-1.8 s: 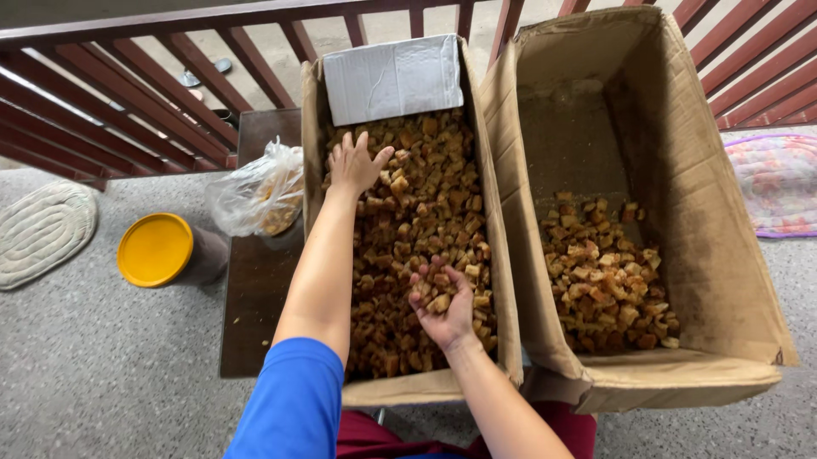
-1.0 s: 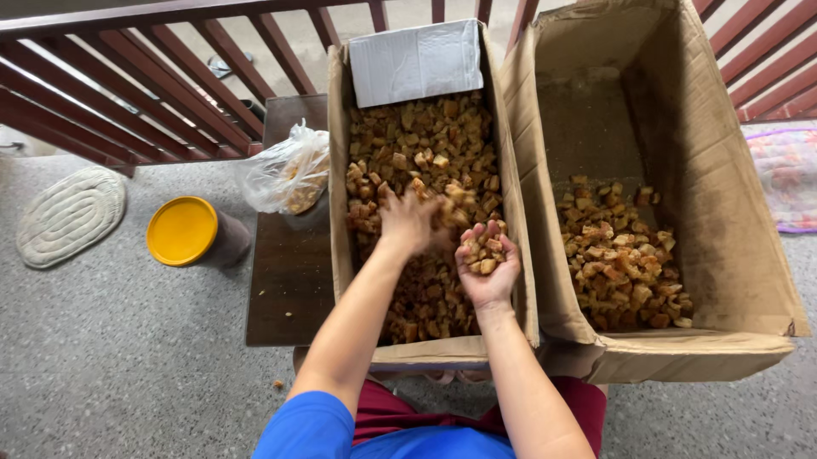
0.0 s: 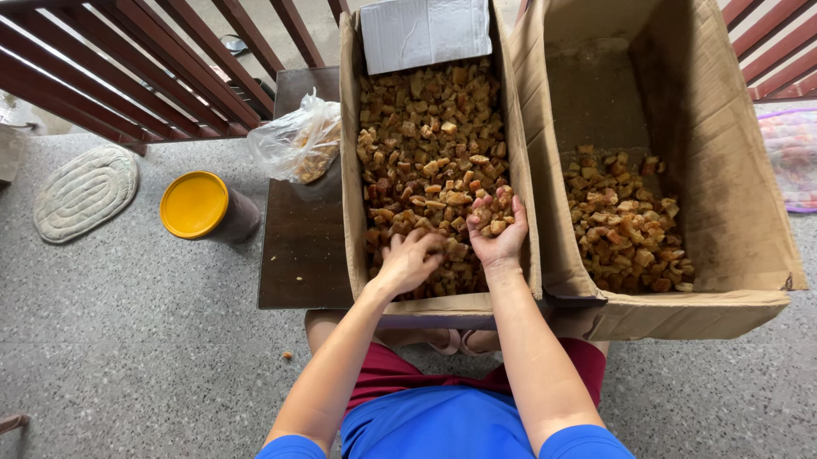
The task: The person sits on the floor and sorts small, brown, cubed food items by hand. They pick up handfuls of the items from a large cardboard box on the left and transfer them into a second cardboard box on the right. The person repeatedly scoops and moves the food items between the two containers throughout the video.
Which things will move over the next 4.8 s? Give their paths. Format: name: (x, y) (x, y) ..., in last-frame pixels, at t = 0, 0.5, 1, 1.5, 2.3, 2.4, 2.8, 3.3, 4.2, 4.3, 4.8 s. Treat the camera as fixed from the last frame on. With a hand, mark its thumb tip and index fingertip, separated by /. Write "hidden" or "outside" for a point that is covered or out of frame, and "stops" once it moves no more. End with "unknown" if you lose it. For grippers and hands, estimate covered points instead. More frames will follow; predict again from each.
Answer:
handful of brown food cubes: (494, 213) (483, 209) (480, 209) (621, 204) hidden hidden hidden hidden hidden hidden hidden
left hand: (437, 255)/(436, 235) (444, 200)/(451, 185) (410, 201)/(418, 199) (411, 202)/(417, 198) (421, 203)/(427, 204) (423, 203)/(430, 206) (416, 204)/(425, 206) (385, 196)/(402, 195) (423, 204)/(427, 199) (414, 201)/(427, 201) (395, 196)/(410, 195)
right hand: (516, 198)/(502, 192) (507, 194)/(494, 180) (504, 184)/(483, 177) (638, 169)/(633, 165) (440, 207)/(434, 204) (440, 209)/(434, 207) (440, 211)/(433, 206) (461, 198)/(452, 195) (435, 215)/(435, 205) (435, 217)/(432, 207) (463, 200)/(455, 195)

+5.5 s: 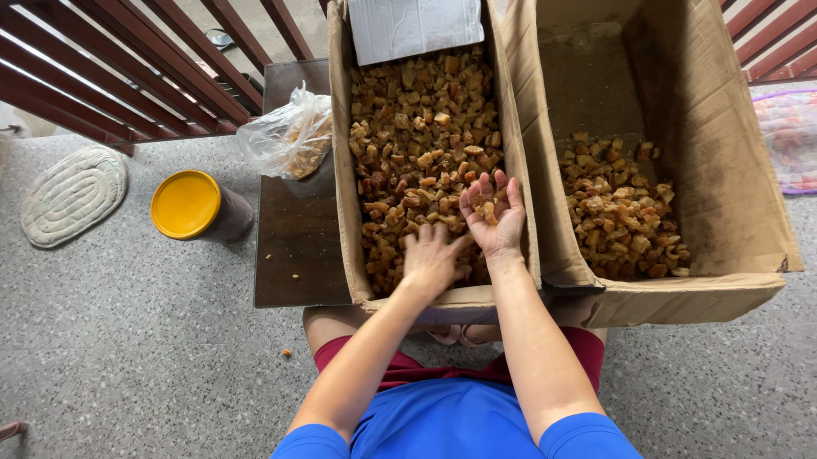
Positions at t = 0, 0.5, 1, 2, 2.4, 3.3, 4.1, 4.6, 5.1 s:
handful of brown food cubes: (486, 208) (468, 213) (449, 213) (446, 212) (448, 214) (454, 215) stops
left hand: (470, 270)/(463, 234) (399, 188)/(411, 192) (439, 210)/(441, 180) (433, 203)/(432, 194) (417, 200)/(423, 189) (454, 200)/(449, 185) (437, 199)/(444, 183) (435, 198)/(430, 172) (443, 205)/(435, 166)
right hand: (513, 183)/(501, 179) (495, 180)/(468, 174) (455, 194)/(443, 187) (461, 189)/(440, 188) (477, 179)/(439, 185) (482, 179)/(436, 186) (471, 187)/(443, 183) (478, 187)/(448, 176) (478, 186)/(447, 174)

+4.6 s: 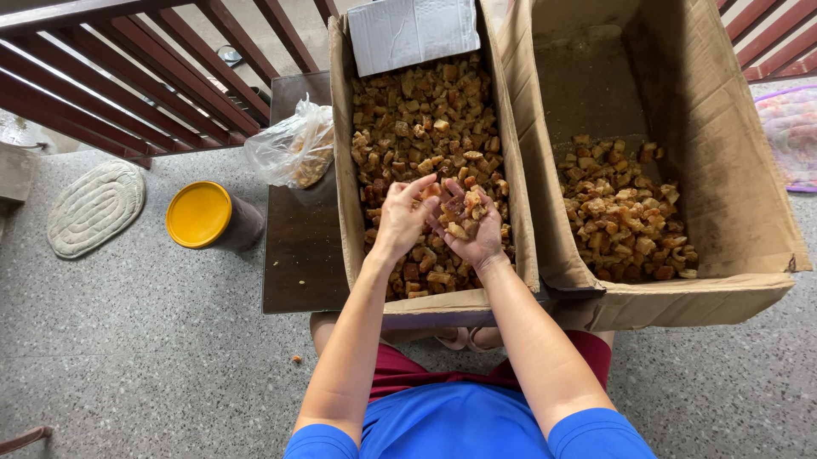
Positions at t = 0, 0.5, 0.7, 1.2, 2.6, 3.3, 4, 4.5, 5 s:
handful of brown food cubes: (465, 214) (462, 215) (459, 213) (550, 171) hidden hidden hidden hidden hidden
handful of brown food cubes: hidden hidden hidden hidden (409, 233) (457, 216) (461, 218) (447, 221) (465, 214)
left hand: (436, 200)/(432, 175) (444, 207)/(436, 169) (416, 195)/(410, 174) (417, 204)/(390, 185) (422, 222)/(425, 202) (448, 171)/(451, 181) (445, 216)/(449, 216) (432, 209)/(436, 205) (450, 196)/(462, 190)
right hand: (480, 189)/(449, 178) (480, 188)/(449, 177) (479, 189)/(452, 179) (574, 145)/(556, 144) (483, 190)/(474, 189) (479, 187)/(448, 193) (483, 183)/(467, 198) (450, 201)/(441, 202) (492, 186)/(453, 183)

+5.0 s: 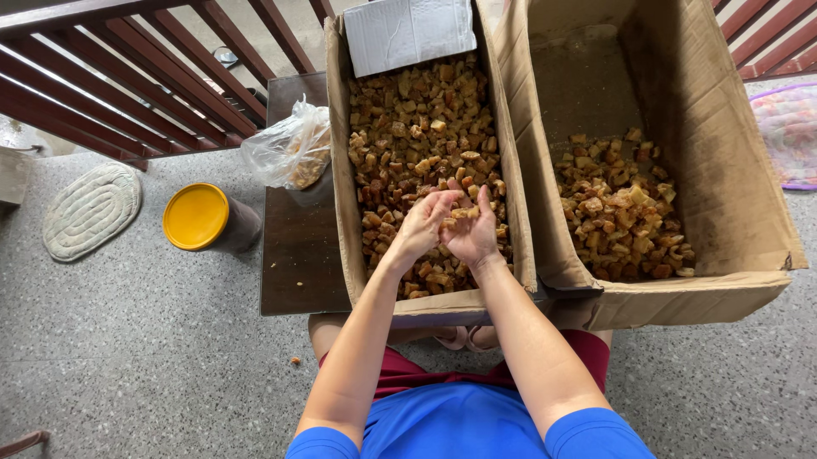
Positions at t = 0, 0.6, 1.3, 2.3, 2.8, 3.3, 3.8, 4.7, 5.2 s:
handful of brown food cubes: (460, 214) (455, 216) (447, 221) (514, 177) hidden hidden hidden hidden hidden
handful of brown food cubes: hidden hidden hidden hidden hidden hidden (416, 236) (444, 216) (447, 213)
left hand: (444, 197)/(456, 190) (442, 197)/(449, 182) (435, 202)/(428, 193) (392, 206)/(378, 192) (416, 217)/(376, 201) (434, 246)/(400, 216) (425, 240)/(419, 219) (440, 187)/(436, 186) (413, 203)/(414, 192)
right hand: (486, 186)/(447, 184) (476, 190)/(446, 194) (447, 200)/(436, 194) (534, 150)/(518, 153) (625, 124)/(654, 109) (462, 193)/(464, 186) (470, 191)/(464, 189) (473, 185)/(434, 190) (474, 188)/(439, 191)

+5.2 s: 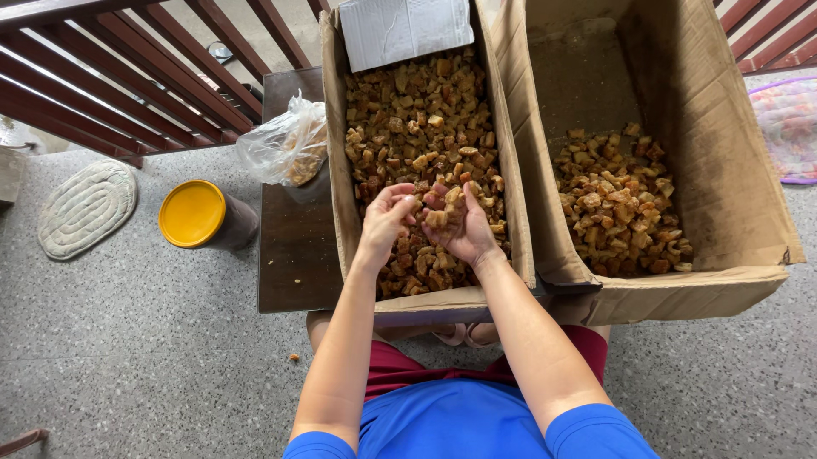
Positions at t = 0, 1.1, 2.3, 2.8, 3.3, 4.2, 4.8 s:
handful of brown food cubes: (446, 209) (442, 210) (451, 215) (451, 212) (479, 202) (458, 212) (455, 209)
left hand: (411, 199)/(412, 188) (430, 218)/(425, 199) (435, 192)/(437, 168) (416, 176)/(419, 158) (456, 277)/(447, 236) (430, 180)/(438, 173) (380, 176)/(413, 172)
right hand: (472, 184)/(437, 187) (452, 195)/(437, 189) (476, 182)/(442, 184) (480, 181)/(443, 180) (503, 178)/(484, 169) (484, 180)/(449, 174) (482, 179)/(451, 176)

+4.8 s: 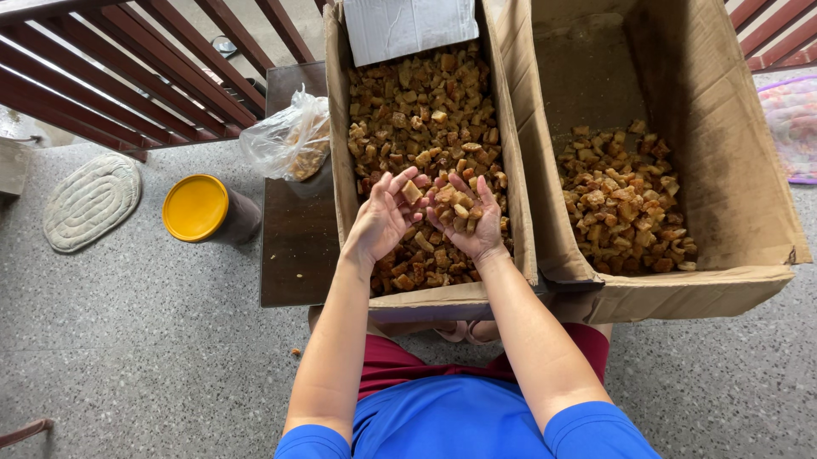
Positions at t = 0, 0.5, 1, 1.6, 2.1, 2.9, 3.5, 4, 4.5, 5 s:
handful of brown food cubes: (457, 208) (453, 210) (455, 203) (653, 181) hidden hidden hidden hidden hidden hidden
handful of brown food cubes: hidden hidden hidden hidden hidden (434, 211) (449, 211) (447, 215) (444, 212) (477, 202)
left hand: (382, 174)/(415, 171) (432, 188)/(431, 168) (377, 197)/(376, 186) (407, 207)/(374, 191) (431, 263)/(390, 226) (417, 187)/(434, 183) (428, 212)/(443, 168) (420, 196)/(414, 162) (425, 191)/(404, 155) (405, 207)/(394, 184)
right hand: (484, 177)/(453, 175) (472, 178)/(441, 176) (479, 174)/(449, 175) (681, 145)/(659, 158) (457, 173)/(453, 166) (464, 182)/(438, 187) (473, 179)/(436, 182) (463, 182)/(434, 185) (476, 177)/(435, 180) (494, 188)/(486, 181)

